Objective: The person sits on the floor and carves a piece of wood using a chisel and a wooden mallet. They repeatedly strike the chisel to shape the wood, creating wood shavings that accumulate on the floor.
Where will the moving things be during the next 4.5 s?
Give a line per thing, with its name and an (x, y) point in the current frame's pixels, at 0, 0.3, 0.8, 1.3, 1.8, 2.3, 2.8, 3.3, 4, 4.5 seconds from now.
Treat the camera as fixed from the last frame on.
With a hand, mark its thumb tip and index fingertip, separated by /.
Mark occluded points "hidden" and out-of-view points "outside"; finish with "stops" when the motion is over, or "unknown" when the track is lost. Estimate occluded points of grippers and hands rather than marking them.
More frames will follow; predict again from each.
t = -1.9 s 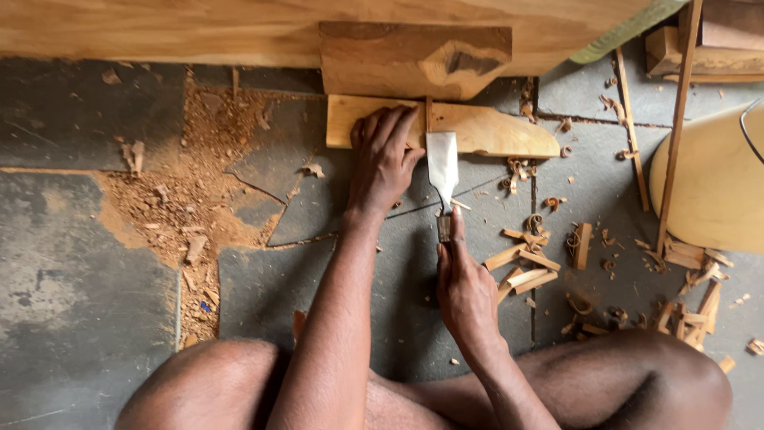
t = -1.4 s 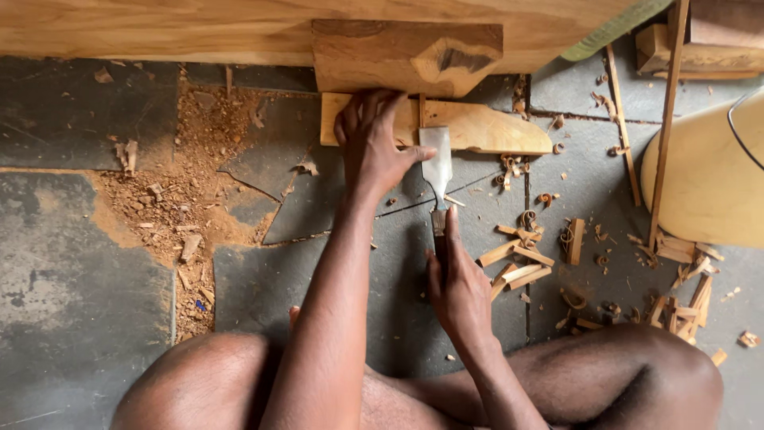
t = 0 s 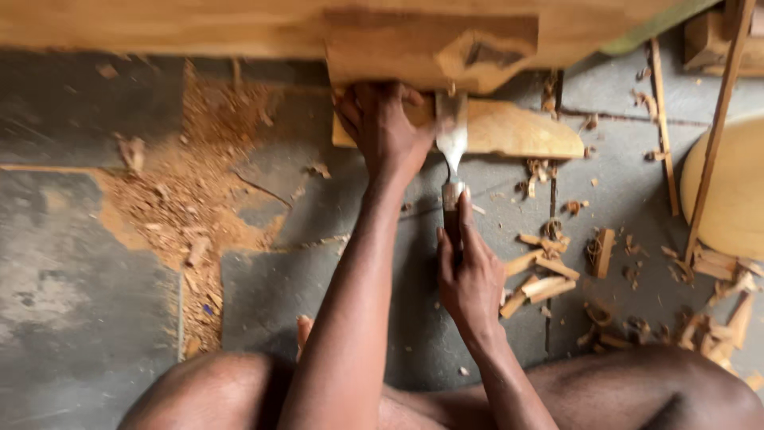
wide chisel with wooden handle: (452, 191) (498, 210) (456, 238) (457, 223) (452, 195) (516, 214) (479, 229) (451, 238) (452, 223) (452, 204)
thin wooden peg: (443, 119) (443, 119) (441, 119) (445, 109) (442, 111) (438, 114) (437, 114) (436, 113) (439, 103) (439, 103)
left hand: (445, 122)/(410, 105) (430, 124)/(411, 105) (440, 121)/(404, 108) (446, 156)/(407, 102) (448, 122)/(410, 118) (446, 122)/(421, 110) (438, 127)/(430, 132) (445, 121)/(410, 114) (447, 153)/(383, 85) (445, 123)/(396, 94)
right hand: (444, 232)/(473, 187) (475, 259)/(516, 220) (450, 283)/(471, 241) (450, 269)/(473, 225) (443, 238)/(466, 193) (486, 260)/(536, 225) (463, 272)/(494, 231) (443, 281)/(462, 239) (444, 266)/(462, 222) (442, 245)/(463, 199)

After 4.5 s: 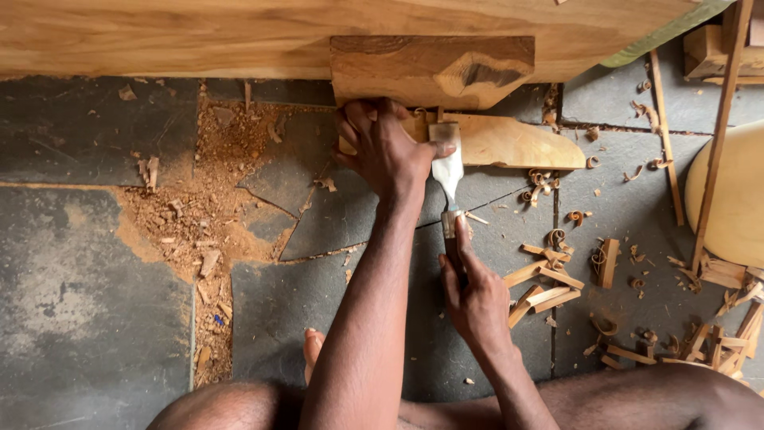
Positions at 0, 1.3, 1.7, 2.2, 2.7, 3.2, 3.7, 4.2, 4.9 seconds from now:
wide chisel with wooden handle: (452, 219) (482, 224) (463, 198) (444, 198) stops
thin wooden peg: (439, 116) (449, 127) (426, 181) (361, 322) (350, 324) (339, 326) (339, 326) (339, 326) hidden
short wooden stick: hidden hidden hidden hidden (526, 301) (592, 253) (528, 275) (550, 273) (540, 373)
left hand: (445, 139)/(396, 112) (438, 139)/(434, 139) (387, 182)/(404, 168) (361, 285)/(352, 278) (344, 295)/(333, 279) (501, 261)/(495, 241) (481, 275)/(481, 252) (551, 284)/(551, 259) (542, 359)/(538, 321)
right hand: (443, 259)/(463, 213) (472, 267)/(513, 228) (456, 263)/(483, 219) (600, 313)/(605, 285) (537, 315)/(531, 297) (601, 262)/(591, 244) (531, 288)/(528, 266) (556, 286)/(540, 268) (589, 289)/(599, 255)

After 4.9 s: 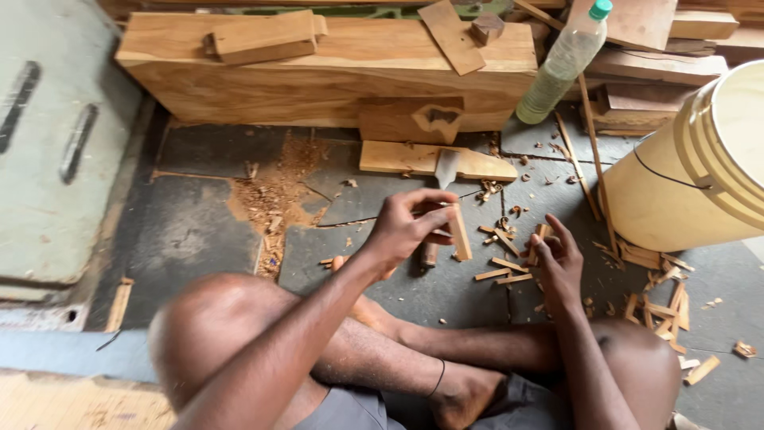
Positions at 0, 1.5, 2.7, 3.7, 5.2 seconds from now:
wide chisel with wooden handle: (437, 205) (483, 161) (552, 191) (560, 192) (538, 193)
pale tapered wooden board: (433, 161) (433, 161) (446, 159) (454, 150) (454, 150)
short wooden stick: (460, 232) (430, 128) hidden hidden hidden
left hand: (454, 213)/(458, 202) (425, 122)/(428, 120) (427, 162)/(434, 150) (438, 162)/(438, 155) (443, 163)/(442, 160)
right hand: (536, 235)/(545, 214) (494, 171)/(490, 154) (564, 180)/(580, 163) (569, 177)/(588, 160) (549, 183)/(568, 162)

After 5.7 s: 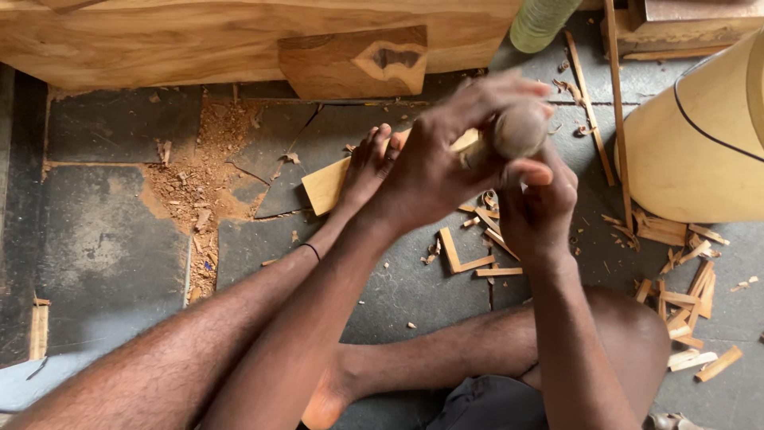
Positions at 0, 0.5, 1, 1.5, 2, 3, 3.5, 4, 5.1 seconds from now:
wide chisel with wooden handle: (495, 141) (440, 33) (420, 31) (445, 54) (412, 44) (430, 56) (439, 44) (434, 44) (427, 50)
hammer with wooden handle: (674, 423) (674, 423) (674, 423) (674, 423) (674, 423) hidden hidden outside outside
left hand: (538, 187)/(545, 96) (501, 34)/outside (474, 7)/(448, 36) (484, 59)/(465, 3) (465, 16)/(443, 22) (467, 42)/outside (470, 36)/(454, 12) (474, 41)/(452, 24) (456, 47)/(437, 27)
right hand: (501, 158)/(507, 139) (432, 157)/(426, 138) (425, 153)/(422, 127) (418, 180)/(407, 150) (266, 366)/(238, 356) (255, 395)/(229, 388) (255, 394)/(230, 386) stops

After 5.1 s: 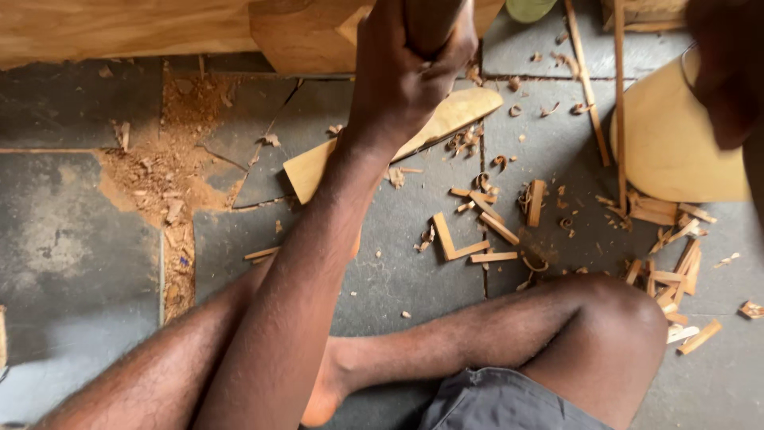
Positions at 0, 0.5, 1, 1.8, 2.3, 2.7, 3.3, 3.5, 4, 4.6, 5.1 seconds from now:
wide chisel with wooden handle: (430, 30) (419, 30) (424, 42) (426, 47) (405, 38) (407, 48) (423, 54) (422, 64) (410, 66) (297, 59) (289, 63)
hammer with wooden handle: (756, 173) (759, 164) (750, 176) (733, 199) (580, 120) (532, 232) (611, 21) (690, 165) (685, 188) (532, 200) (516, 196)
left hand: (463, 27)/(443, 4) (458, 24)/(435, 0) (453, 37)/outside (458, 43)/outside (439, 33)/outside (443, 35)/outside (453, 55)/outside (448, 61)/(415, 11) (434, 65)/(399, 18) (300, 5)/(288, 20) (288, 24)/(264, 30)
right hand: (249, 408)/(224, 398) (249, 406)/(227, 396) (247, 411)/(225, 400) (272, 367)/(254, 348) (551, 107)/(565, 80) (531, 188)/(526, 180) (556, 94)/(563, 65) (542, 87)/(551, 52) (551, 101)/(567, 47) (529, 174)/(564, 150) (512, 186)/(526, 157)

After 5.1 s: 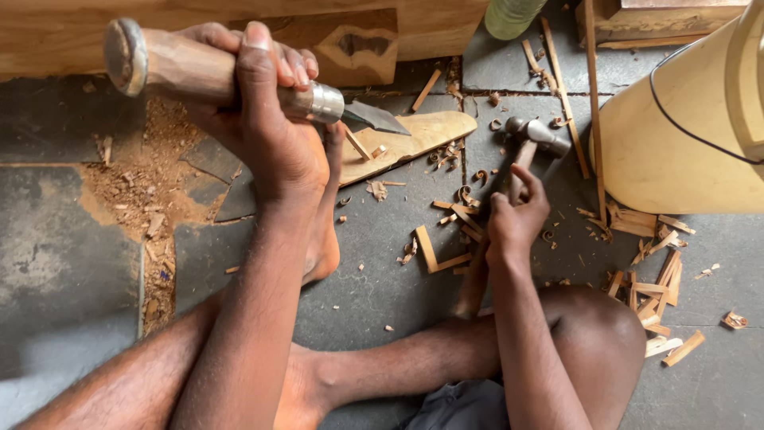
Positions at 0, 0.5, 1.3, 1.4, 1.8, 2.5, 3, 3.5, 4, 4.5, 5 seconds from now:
wide chisel with wooden handle: (263, 86) (210, 104) (263, 75) (289, 53) (349, 37) (389, 52) (417, 24) (422, 48) (410, 72) (388, 60) (398, 62)
hammer with wooden handle: (504, 209) (499, 197) (499, 197) (499, 197) (499, 197) (499, 197) (499, 197) (499, 197) (500, 202) (696, 217) (616, 92)
small wooden strip: (426, 248) (417, 243) (376, 137) (381, 147) hidden hidden hidden hidden hidden hidden hidden
left hand: (261, 48)/(237, 54) (219, 56)/(193, 67) (304, 29)/(297, 53) (339, 22)/(338, 49) (399, 19)/(386, 22) (427, 47)/outside (466, 17)/(445, 23) (456, 60)/outside (445, 78)/(423, 6) (424, 75)/(412, 11) (435, 76)/outside
right hand: (500, 199)/(514, 170) (423, 259)/(428, 232) (376, 156)/(382, 149) (375, 158)/(381, 154) (377, 158)/(375, 147) (387, 160)/(378, 154) (379, 160)/(379, 151) (423, 147)/(433, 124) (483, 210)/(513, 190) (631, 191)/(653, 143) (631, 180)/(626, 161)

